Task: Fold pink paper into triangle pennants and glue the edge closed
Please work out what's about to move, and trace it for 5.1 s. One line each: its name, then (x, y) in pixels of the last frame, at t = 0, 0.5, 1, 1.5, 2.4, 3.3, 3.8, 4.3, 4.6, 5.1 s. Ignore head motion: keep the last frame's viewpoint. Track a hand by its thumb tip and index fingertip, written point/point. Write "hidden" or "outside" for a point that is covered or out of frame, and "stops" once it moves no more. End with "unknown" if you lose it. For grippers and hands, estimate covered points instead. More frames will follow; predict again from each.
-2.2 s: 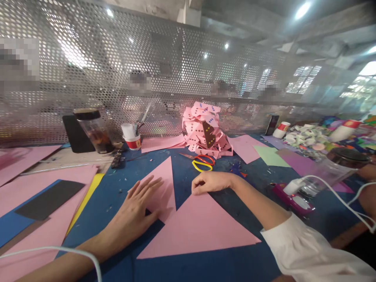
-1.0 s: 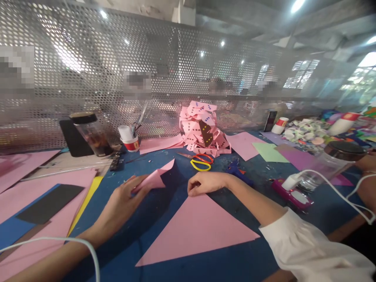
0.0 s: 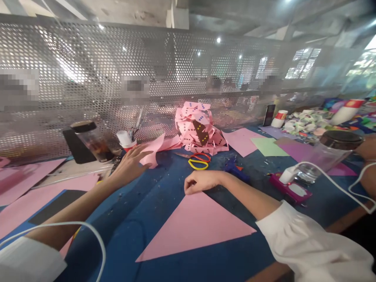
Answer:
pink paper triangle: (196, 226) (181, 211) (167, 203) (168, 200) (172, 200) stops
left hand: (155, 160)/(154, 151) (163, 200)/(166, 190) (151, 194)/(155, 189) unknown
right hand: (187, 195)/(187, 195) (178, 180)/(178, 180) (177, 222)/(175, 204) (180, 213)/(180, 208) (179, 212)/(186, 213) (178, 214)/(185, 213) (180, 212)/(186, 212) stops

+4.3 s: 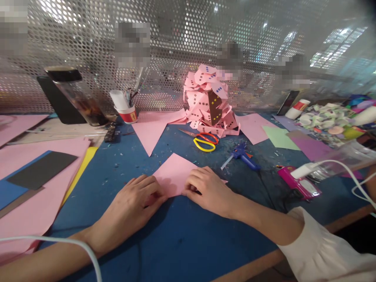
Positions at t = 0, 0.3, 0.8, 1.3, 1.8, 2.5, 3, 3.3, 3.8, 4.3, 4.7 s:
left hand: (166, 195)/(162, 198) (166, 194)/(162, 198) (165, 194)/(159, 198) (166, 194)/(158, 197) (165, 194)/(157, 197) (153, 196)/(148, 199) (149, 198)/(143, 201) (148, 199)/(139, 202) stops
right hand: (183, 191)/(189, 192) (184, 192)/(190, 193) (184, 191)/(190, 192) (184, 190)/(192, 192) (185, 191)/(193, 191) (188, 188)/(194, 192) (188, 188)/(194, 192) (186, 190)/(194, 192) (187, 189)/(194, 192) (189, 189)/(196, 191) (191, 188)/(198, 190)

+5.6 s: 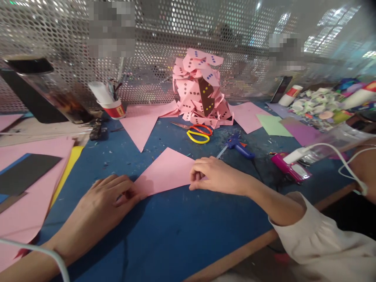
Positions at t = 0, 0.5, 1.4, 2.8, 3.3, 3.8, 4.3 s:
right hand: (190, 185)/(195, 184) (193, 180)/(197, 181) (196, 178)/(199, 179) (196, 177)/(201, 180) (198, 177)/(201, 178) (194, 181)/(200, 180) (200, 177)/(203, 179)

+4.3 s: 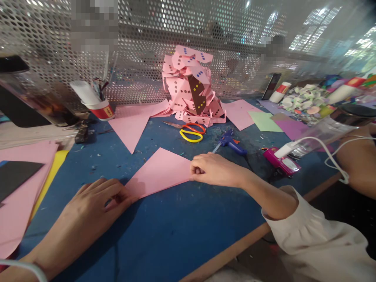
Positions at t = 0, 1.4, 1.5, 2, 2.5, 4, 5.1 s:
right hand: (193, 176)/(197, 177) (191, 175)/(198, 178) (191, 181)/(196, 179) (195, 176)/(196, 178) (197, 175)/(199, 177) (202, 174)/(204, 177) (206, 175)/(205, 176)

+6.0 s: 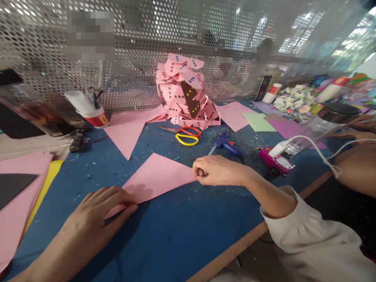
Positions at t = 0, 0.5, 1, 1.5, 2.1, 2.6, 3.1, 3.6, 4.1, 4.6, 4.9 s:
left hand: (134, 208)/(134, 203) (148, 197)/(143, 200) (150, 196)/(143, 199) (150, 195)/(143, 200) (150, 197)/(150, 195) (144, 199)/(163, 194) (145, 199)/(167, 192) stops
right hand: (203, 178)/(201, 179) (202, 178)/(202, 179) (197, 179)/(198, 181) (172, 187)/(180, 186) (173, 186)/(180, 185) (173, 186)/(180, 185) (174, 187)/(180, 185) (182, 182)/(184, 182) (187, 181)/(187, 182) (190, 180)/(191, 181) (194, 179)/(195, 179)

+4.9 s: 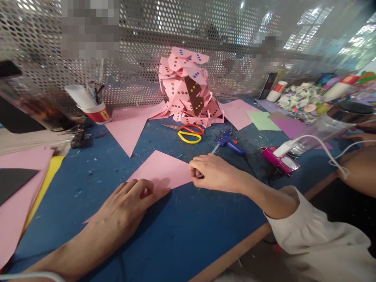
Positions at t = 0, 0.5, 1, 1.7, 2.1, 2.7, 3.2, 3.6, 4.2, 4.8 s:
right hand: (197, 177)/(198, 178) (203, 174)/(203, 176) (209, 158)/(210, 162) (237, 142)/(235, 139) (220, 149)/(219, 152) (205, 174)/(203, 176) (207, 174)/(204, 175) (209, 174)/(206, 174) (212, 173)/(208, 173) (215, 172)/(209, 173)

